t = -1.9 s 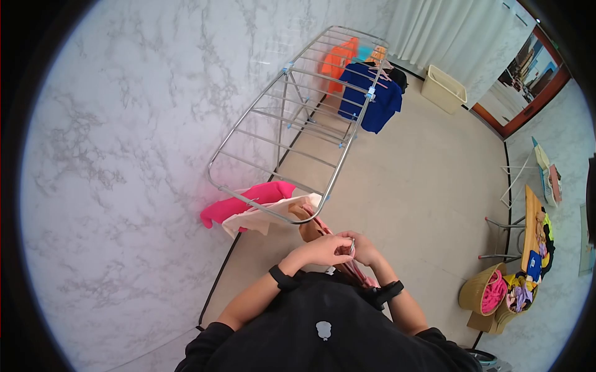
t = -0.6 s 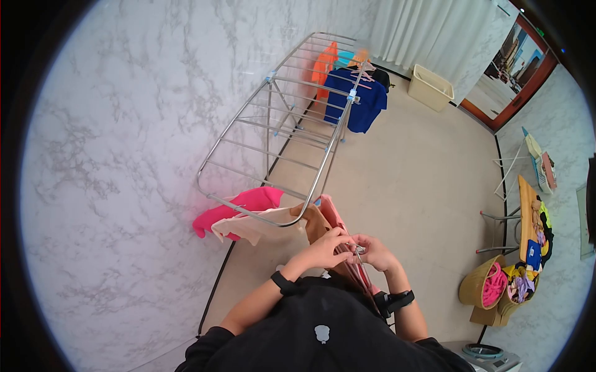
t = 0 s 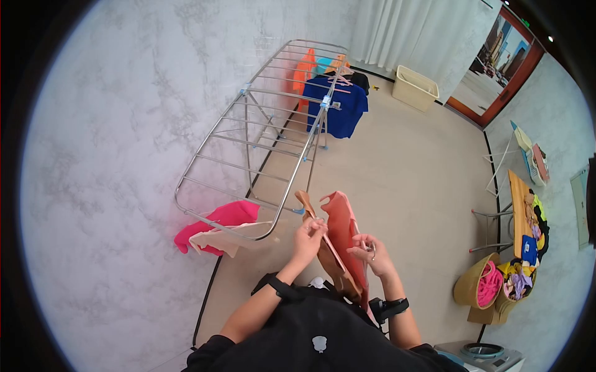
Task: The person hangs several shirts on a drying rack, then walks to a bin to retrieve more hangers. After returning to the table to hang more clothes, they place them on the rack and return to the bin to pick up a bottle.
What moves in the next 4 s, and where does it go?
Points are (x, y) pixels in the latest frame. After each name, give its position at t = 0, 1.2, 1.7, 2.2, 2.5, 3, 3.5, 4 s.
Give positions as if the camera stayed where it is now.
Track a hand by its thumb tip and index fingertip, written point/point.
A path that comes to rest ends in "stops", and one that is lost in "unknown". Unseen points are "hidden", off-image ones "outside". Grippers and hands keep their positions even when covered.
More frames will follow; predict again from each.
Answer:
tan shirt on a pink hanger: (326, 251) (332, 186) (320, 188) (305, 181) stops
salmon pink shirt on a hanger: (346, 237) (411, 178) (411, 160) (382, 161) (368, 181) (322, 243) (288, 249) (282, 237)
left hand: (325, 229)/(322, 229) (312, 146)/(313, 146) (322, 157)/(314, 156) (378, 187)/(372, 178) (358, 208)/(352, 208) (313, 270)/(309, 272) (273, 271)/(278, 282) (273, 260)/(275, 268)
right hand: (353, 250)/(355, 240) (422, 190)/(421, 190) (418, 156)/(414, 159) (392, 163)/(395, 171) (374, 178)/(378, 186) (330, 222)/(324, 227) (310, 215)/(306, 218) (326, 202)/(322, 208)

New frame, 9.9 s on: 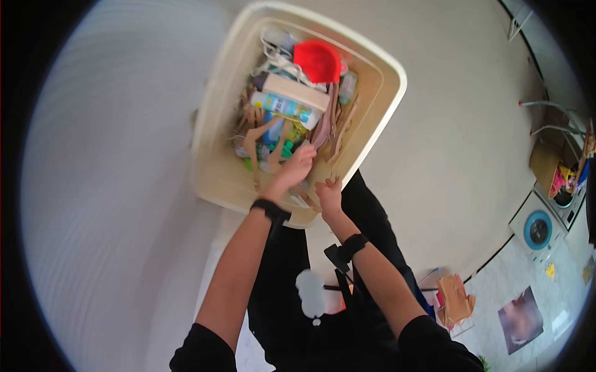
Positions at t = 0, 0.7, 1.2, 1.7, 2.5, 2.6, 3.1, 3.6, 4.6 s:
bunch of pink plastic hangers: (324, 126) (326, 127) (326, 126) (268, 145) (231, 189) (233, 192) (245, 220) (237, 234) (245, 240)
bunch of wooden hangers: (339, 141) (344, 135) (344, 127) (304, 132) (255, 187) (254, 194) (259, 223) (252, 239) (265, 244)
left hand: (315, 161)/(311, 147) (338, 130)/(331, 130) (333, 140)/(334, 133) (290, 174)/(290, 174) (252, 241)/(258, 224) (252, 241)/(260, 226) (266, 241)/(268, 228) (270, 258)/(266, 242) (282, 254)/(277, 243)
right hand: (318, 184)/(333, 174) (324, 165)/(331, 172) (357, 143)/(353, 145) (336, 162)/(337, 159) (254, 267)/(232, 255) (264, 277)/(232, 264) (345, 129)/(347, 122) (343, 134)/(344, 130) (341, 164)/(344, 160)

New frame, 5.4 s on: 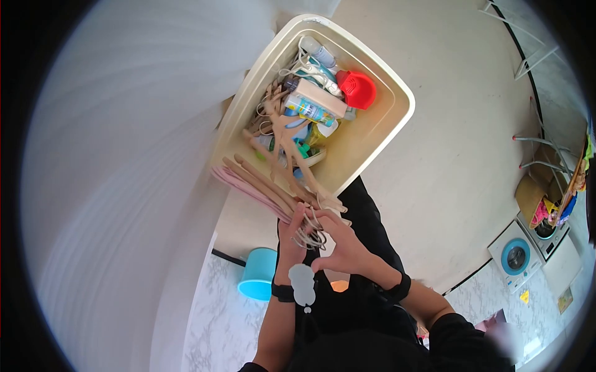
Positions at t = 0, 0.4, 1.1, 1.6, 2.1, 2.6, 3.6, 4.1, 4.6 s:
bunch of pink plastic hangers: (265, 200) (276, 196) (300, 165) (317, 154) (337, 157) (373, 160) (526, 310) outside (519, 358)
bunch of wooden hangers: (291, 197) (304, 192) (332, 156) (355, 146) (372, 160) (399, 166) (542, 318) hidden (519, 371)
pair of wide wooden hangers: (281, 135) (281, 135) (281, 135) (281, 135) (281, 135) (295, 135) (472, 346) hidden (530, 362)
left hand: (299, 207)/(304, 201) (312, 202)/(321, 195) (333, 170)/(339, 165) (346, 163)/(353, 159) (295, 141)/(296, 144) (305, 151)/(296, 153) outside/(401, 370) outside (504, 357)/(522, 349)
right hand: (308, 256)/(306, 226) (312, 241)/(318, 222) (344, 200)/(351, 194) (366, 191)/(366, 170) (368, 196)/(364, 183) (388, 205)/(388, 200) (503, 352)/(510, 343) outside outside/(517, 370)

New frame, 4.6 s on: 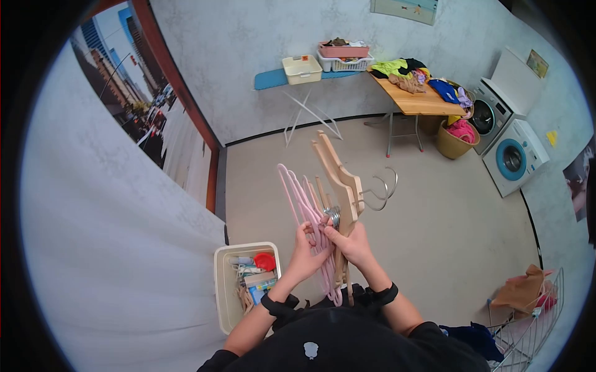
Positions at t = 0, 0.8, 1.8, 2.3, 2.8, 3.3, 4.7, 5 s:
bunch of pink plastic hangers: (312, 228) (396, 124) (430, 97) (436, 103) (439, 107) (438, 108) hidden hidden
bunch of wooden hangers: (331, 219) (420, 134) (473, 114) (471, 108) (476, 108) (480, 109) (541, 207) (546, 232)
pair of wide wooden hangers: (346, 195) (445, 71) (482, 69) (482, 67) (481, 73) (489, 75) (575, 165) (579, 211)
left hand: (328, 245)/(313, 224) (399, 142)/(398, 136) (428, 96)/(427, 95) (436, 95)/(433, 98) (438, 99)/(436, 104) (426, 92)/(422, 91) (537, 209)/(537, 211) (545, 233)/(544, 237)
right hand: (327, 228)/(328, 223) (428, 130)/(426, 130) (480, 113)/(479, 115) (480, 109)/(480, 111) (480, 108)/(480, 110) (483, 110)/(483, 112) (548, 200)/(550, 205) (548, 241)/(545, 243)

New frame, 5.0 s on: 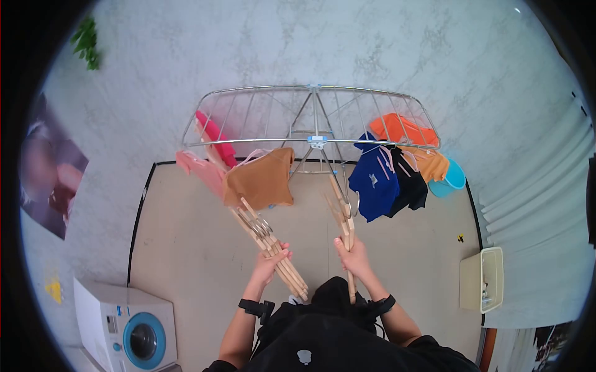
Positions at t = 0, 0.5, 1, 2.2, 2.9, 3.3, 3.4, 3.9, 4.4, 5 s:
bunch of wooden hangers: (270, 249) (295, 174) (289, 158) (285, 175) (286, 173) (284, 171) (283, 169) (285, 172) (290, 179) (291, 176)
pair of wide wooden hangers: (346, 228) (366, 130) (349, 127) (311, 74) stops
left hand: (285, 251)/(283, 244) (305, 176)/(304, 173) (298, 157)/(299, 159) (290, 166)/(296, 172) (291, 168)/(295, 171) (289, 167)/(291, 168) (288, 166)/(291, 167) (289, 168)/(292, 168) (293, 177)/(294, 176) (293, 169)/(294, 172)
right hand: (336, 239)/(338, 241) (347, 168)/(350, 175) (341, 171)/(345, 177) (286, 176)/(292, 173) (283, 176)/(288, 173) (282, 172)/(285, 168) (282, 170)/(284, 167) (285, 175)/(288, 170) (291, 183)/(293, 178) (292, 173)/(294, 172)

